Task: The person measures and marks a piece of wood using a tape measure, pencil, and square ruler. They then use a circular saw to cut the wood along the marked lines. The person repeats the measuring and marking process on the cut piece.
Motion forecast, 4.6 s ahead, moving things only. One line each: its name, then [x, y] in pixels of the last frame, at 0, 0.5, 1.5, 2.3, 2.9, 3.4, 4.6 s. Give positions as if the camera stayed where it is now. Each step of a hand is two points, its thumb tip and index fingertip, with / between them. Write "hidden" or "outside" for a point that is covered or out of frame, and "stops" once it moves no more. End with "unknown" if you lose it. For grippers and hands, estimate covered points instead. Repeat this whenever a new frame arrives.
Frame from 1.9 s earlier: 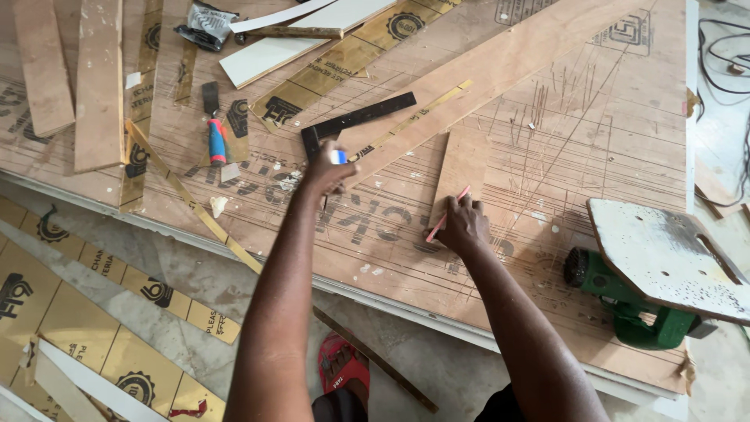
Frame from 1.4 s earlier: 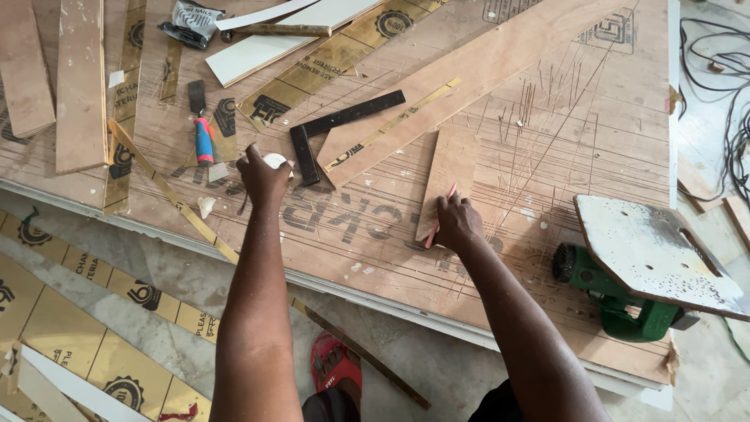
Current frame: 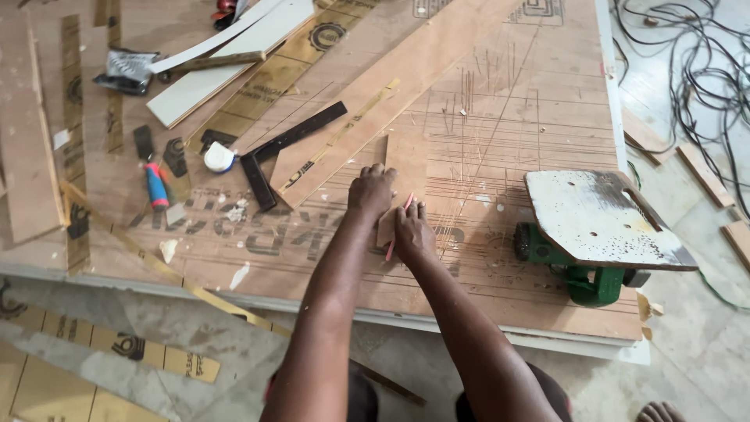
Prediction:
white and blue tape measure: [218, 157] [218, 157] [218, 157] [218, 157] [217, 160] [207, 163] [417, 159]
pink pencil: [398, 227] [404, 212] hidden [466, 148] [439, 185] [442, 176] [436, 166]
thin gold and white laminate strip: [342, 135] [346, 131] [396, 70] [409, 115] [436, 183] [422, 172] [424, 176]
left hand: [395, 195]/[392, 175] [338, 156]/[336, 142] [398, 148]/[399, 140] [335, 179]/[330, 182] [229, 185]/[235, 154] [218, 176]/[201, 152] [413, 171]/[406, 156]
right hand: [395, 239]/[402, 208] [403, 219]/[407, 194] [406, 202]/[404, 188] [453, 140]/[445, 134] [440, 178]/[429, 181] [430, 177]/[433, 163] [414, 168]/[419, 147]

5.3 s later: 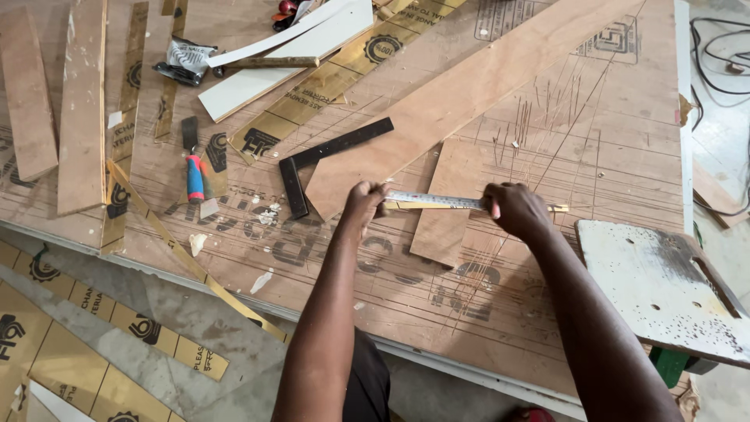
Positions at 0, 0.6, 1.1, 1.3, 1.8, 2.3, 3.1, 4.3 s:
white and blue tape measure: [490, 204] [501, 207] [483, 197] [482, 196] [491, 204] [498, 201] [501, 194] [512, 188]
thin gold and white laminate strip: [469, 206] [474, 194] [468, 191] [467, 190] [475, 199] [476, 198] [478, 196] [481, 192]
left hand: [389, 185]/[387, 190] [384, 195]/[387, 194] [388, 185]/[390, 184] [386, 190]/[388, 187] [392, 204]/[394, 204] [389, 206]/[392, 205] [391, 201]/[389, 199] [468, 193]/[459, 189]
right hand: [484, 202]/[486, 204] [497, 204]/[498, 207] [476, 195]/[482, 195] [477, 196]/[482, 196] [488, 204]/[491, 186] [496, 199]/[492, 192] [482, 196]/[492, 196] [487, 194]/[495, 184]

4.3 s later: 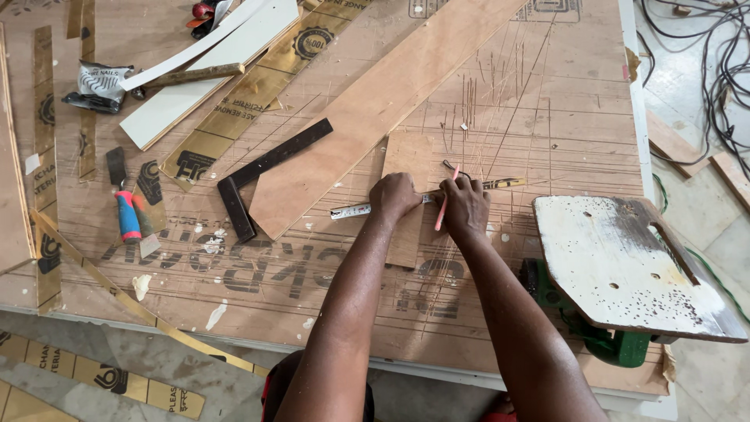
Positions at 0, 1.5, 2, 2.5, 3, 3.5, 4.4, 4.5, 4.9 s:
white and blue tape measure: [448, 200] [456, 208] [451, 211] [451, 211] [450, 211] [450, 211] [450, 210] [450, 209] [442, 215]
pink pencil: [446, 197] [485, 180] [470, 188] [467, 188] [467, 187] [468, 187] [467, 195] [454, 209] [444, 231]
right hand: [437, 197]/[444, 185] [460, 174]/[457, 176] [441, 191]/[444, 190] [440, 192]/[442, 190] [439, 192]/[442, 190] [440, 192]/[442, 190] [442, 190]/[442, 183] [443, 201]/[443, 189] [433, 223]/[441, 205]

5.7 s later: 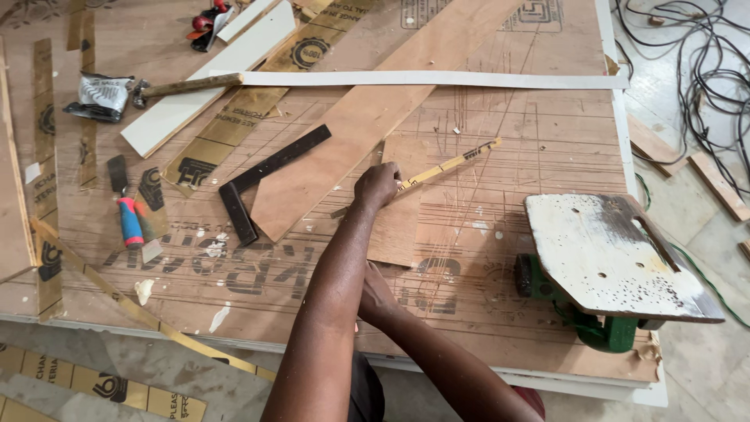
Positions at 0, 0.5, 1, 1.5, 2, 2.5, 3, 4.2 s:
white and blue tape measure: [394, 247] [364, 271] stops
pink pencil: [448, 217] [449, 214] [427, 226] [445, 233] [470, 232] [502, 266] [496, 267] [516, 254]
thin gold and white laminate strip: [420, 178] [403, 185] [409, 188] [409, 188] [409, 188] [409, 188] [433, 193] [578, 131]
black try square: [260, 170] [260, 170] [265, 173] [260, 168] [456, 134] [498, 171] [461, 182] [445, 138]
left hand: [402, 182]/[397, 181] [384, 185]/[384, 180] [254, 202]/[222, 195] [245, 206]/[240, 214] [437, 197]/[445, 192] [438, 226]/[448, 224] [415, 203]/[419, 195] [488, 192]/[495, 187]
right hand: [337, 290]/[340, 276] [423, 203]/[420, 198] [418, 216]/[418, 200] [436, 215]/[443, 201] [453, 204]/[434, 209] [477, 239]/[478, 228] [471, 243]/[468, 236] [482, 218]/[481, 203]

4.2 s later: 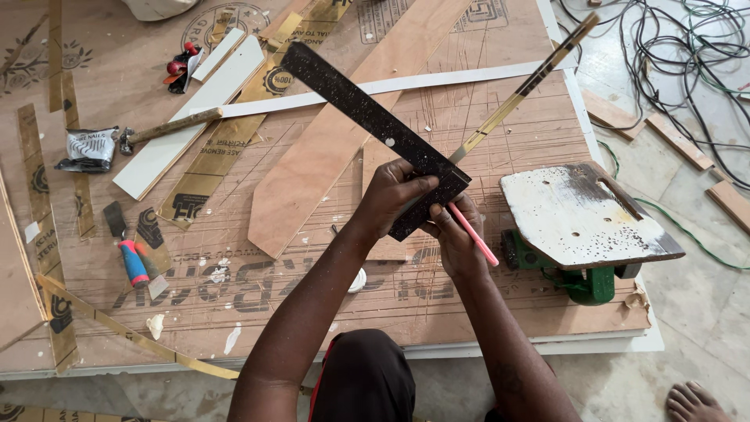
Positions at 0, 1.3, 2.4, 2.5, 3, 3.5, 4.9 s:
pink pencil: [471, 232] [473, 224] [475, 223] [476, 223] [476, 213] [522, 184] [510, 187]
thin gold and white laminate strip: [498, 114] [498, 94] [503, 95] [506, 97] [488, 86] [502, 89] [497, 92]
black try square: [404, 143] [397, 128] [400, 124] [401, 126] [393, 124] stops
left hand: [433, 180]/[440, 175] [434, 161]/[440, 159] [438, 159]/[443, 159] [440, 159]/[444, 160] [430, 152]/[435, 154] [437, 155]/[441, 155] [435, 157]/[440, 153]
right hand: [436, 204]/[434, 192] [434, 193]/[432, 182] [438, 191]/[437, 179] [438, 192]/[437, 179] [441, 187]/[439, 175] [476, 157]/[478, 149] [466, 160]/[471, 158]

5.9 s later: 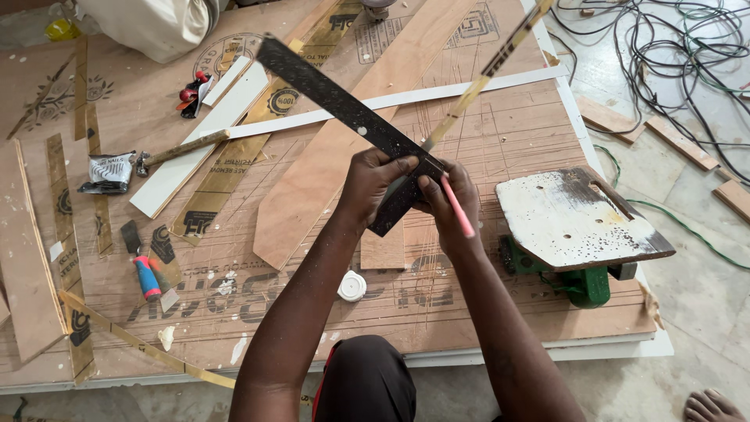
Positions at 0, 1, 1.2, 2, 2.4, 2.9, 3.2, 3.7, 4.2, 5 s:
pink pencil: [456, 205] [569, 188] [557, 192] [416, 254] [453, 246] [445, 253] [446, 251] [414, 226] [381, 228] [390, 259]
thin gold and white laminate strip: [471, 93] [436, 199] [434, 206] [476, 186] [476, 186] [477, 185] [400, 192] [291, 201] stops
black try square: [375, 129] [518, 96] [504, 105] [244, 241] [231, 254] stops
short plywood piece: [384, 211] [383, 211] [395, 212] [435, 205] stops
left hand: [410, 159]/[414, 160] [397, 260]/[372, 207] [410, 256]/[379, 209] [279, 288]/[269, 276] [246, 293]/[232, 281] [438, 233]/[430, 217] [389, 228]/[383, 215] [271, 275]/[258, 261] [332, 230]/[329, 231] [355, 153]/[335, 122]
right hand: [425, 178]/[427, 165] [535, 151]/[541, 143] [520, 156]/[524, 151] [417, 239]/[431, 213] [451, 252]/[466, 217] [432, 256]/[459, 221] [431, 255]/[459, 222] [411, 213]/[418, 184] [369, 221]/[365, 198] [390, 251]/[379, 231]

